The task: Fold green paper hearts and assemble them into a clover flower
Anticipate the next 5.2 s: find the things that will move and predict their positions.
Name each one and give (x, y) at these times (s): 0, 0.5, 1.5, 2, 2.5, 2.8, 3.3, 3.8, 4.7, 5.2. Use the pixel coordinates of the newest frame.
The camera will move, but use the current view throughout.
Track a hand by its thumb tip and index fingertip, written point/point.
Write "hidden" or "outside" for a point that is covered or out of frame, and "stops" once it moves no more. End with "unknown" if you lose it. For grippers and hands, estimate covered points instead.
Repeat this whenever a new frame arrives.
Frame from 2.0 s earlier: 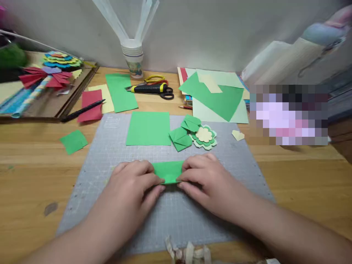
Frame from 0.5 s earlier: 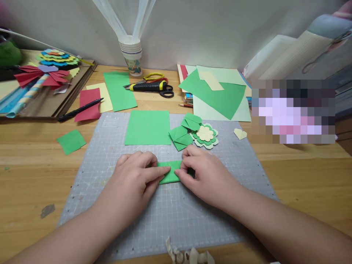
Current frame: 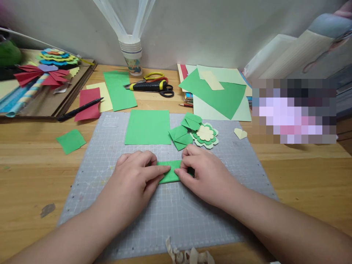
partly folded green paper: (169, 172) (170, 172) (169, 173) (169, 173) (166, 176) (172, 193) (174, 187) (170, 189) (170, 191) (172, 195)
left hand: (173, 172)/(183, 170) (163, 168)/(181, 170) (162, 168)/(180, 170) (175, 179)/(181, 170) (182, 176)/(180, 173) (190, 181)/(179, 180) (192, 167)/(183, 163) (185, 169)/(174, 176) (186, 175)/(177, 184) (189, 178)/(180, 186)
right hand: (191, 168)/(199, 176) (184, 195)/(179, 185) (189, 202)/(184, 179) (201, 177)/(210, 189) (194, 174)/(193, 180) (190, 181)/(195, 189) (195, 172)/(194, 182) (189, 173)/(192, 183) (187, 184)/(190, 190) (190, 183)/(193, 194)

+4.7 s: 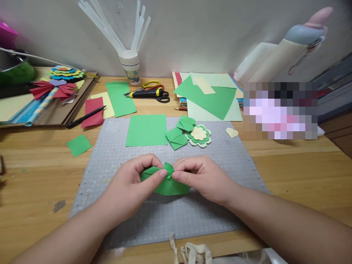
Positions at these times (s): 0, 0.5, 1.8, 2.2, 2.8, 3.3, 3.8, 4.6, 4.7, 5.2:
partly folded green paper: (167, 183) (169, 186) (169, 177) (169, 180) (172, 181) (169, 186) (169, 188) (175, 190) (174, 184) (178, 187)
left hand: (180, 169)/(173, 178) (183, 171)/(176, 179) (174, 161)/(166, 167) (179, 165)/(176, 172) (183, 174)/(181, 170) (184, 175)/(178, 178) (183, 177)/(176, 182) (185, 180)/(174, 187) (182, 174)/(168, 182) (185, 175)/(170, 185)
right hand: (181, 176)/(185, 183) (184, 175)/(187, 186) (190, 165)/(197, 175) (194, 166)/(194, 172) (190, 164)/(193, 170) (189, 174)/(196, 181) (189, 178)/(196, 184) (185, 176)/(191, 176) (186, 176)/(187, 171) (183, 179)/(180, 179)

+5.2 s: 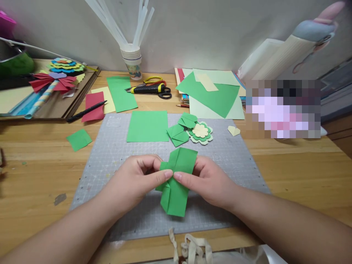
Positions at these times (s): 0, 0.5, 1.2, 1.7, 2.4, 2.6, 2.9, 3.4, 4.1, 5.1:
partly folded green paper: (178, 183) (185, 166) (192, 164) (192, 164) (194, 167) (194, 167) (193, 168) (191, 172) (187, 165) (188, 166)
left hand: (186, 171)/(170, 180) (184, 167)/(178, 174) (186, 168)/(188, 164) (189, 174)/(184, 168) (190, 173)/(185, 177) (189, 172)/(184, 179) (190, 173)/(182, 179) (187, 179)/(180, 186) (185, 170)/(181, 179) (189, 173)/(179, 179)
right hand: (184, 175)/(181, 175) (185, 168)/(181, 169) (189, 161)/(190, 160) (189, 163)/(193, 167) (188, 168)/(192, 174) (187, 168)/(190, 174) (187, 170)/(191, 178) (187, 181)/(192, 179) (184, 173)/(191, 181) (187, 172)/(187, 180)

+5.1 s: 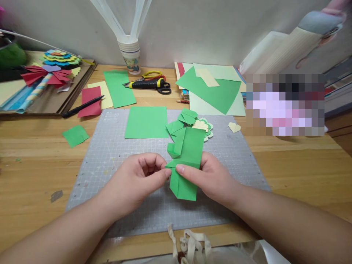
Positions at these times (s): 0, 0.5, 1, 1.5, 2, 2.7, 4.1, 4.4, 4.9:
partly folded green paper: (187, 163) (201, 152) (188, 161) (190, 166) (188, 170) (191, 165) (190, 163) (192, 162) (192, 166)
left hand: (188, 170)/(178, 176) (191, 174)/(184, 165) (180, 160)/(177, 161) (185, 166)/(179, 172) (180, 176)/(177, 181) (188, 167)/(187, 171) (187, 168)/(182, 176) (189, 169)/(183, 171) (183, 169)/(178, 177)
right hand: (186, 168)/(187, 177) (196, 157)/(197, 158) (186, 164)/(184, 170) (184, 171)/(190, 176) (184, 177)/(189, 179) (186, 171)/(191, 173) (187, 171)/(192, 180) (187, 167)/(187, 173) (185, 172)/(193, 177)

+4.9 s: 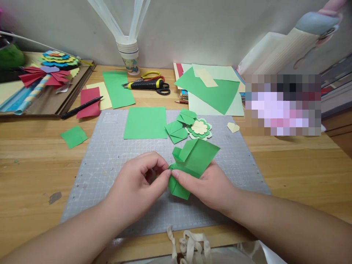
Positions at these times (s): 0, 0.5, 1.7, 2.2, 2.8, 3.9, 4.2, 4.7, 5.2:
partly folded green paper: (191, 166) (190, 169) (190, 173) (190, 172) (190, 172) (184, 172) (184, 172) (185, 180) (186, 178)
left hand: (182, 170)/(177, 178) (177, 173)/(178, 183) (189, 173)/(181, 179) (188, 174)/(182, 179) (186, 174)/(180, 180) (184, 174)/(170, 190) (185, 171)/(180, 176) (187, 169)/(179, 173) (180, 157)/(180, 171)
right hand: (184, 172)/(192, 178) (185, 175)/(192, 178) (184, 182)/(186, 180) (186, 182)/(189, 179) (185, 182)/(189, 180) (183, 176)/(184, 181) (183, 178)/(183, 178) (181, 174)/(188, 180) (182, 173)/(187, 178)

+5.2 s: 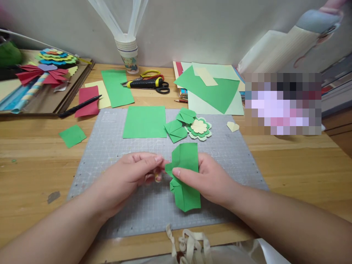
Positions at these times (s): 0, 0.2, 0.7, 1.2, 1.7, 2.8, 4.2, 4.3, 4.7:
left hand: (179, 156)/(179, 170) (182, 161)/(177, 178) (184, 167)/(179, 175) (184, 169)/(181, 170) (187, 178)/(179, 177) (184, 165)/(178, 175) (188, 178)/(179, 176) (188, 179)/(180, 177) (186, 183)/(178, 178)
right hand: (181, 172)/(186, 177) (181, 177)/(187, 178) (181, 181)/(189, 180) (182, 175)/(188, 178) (182, 179)/(191, 183) (181, 174)/(191, 180) stops

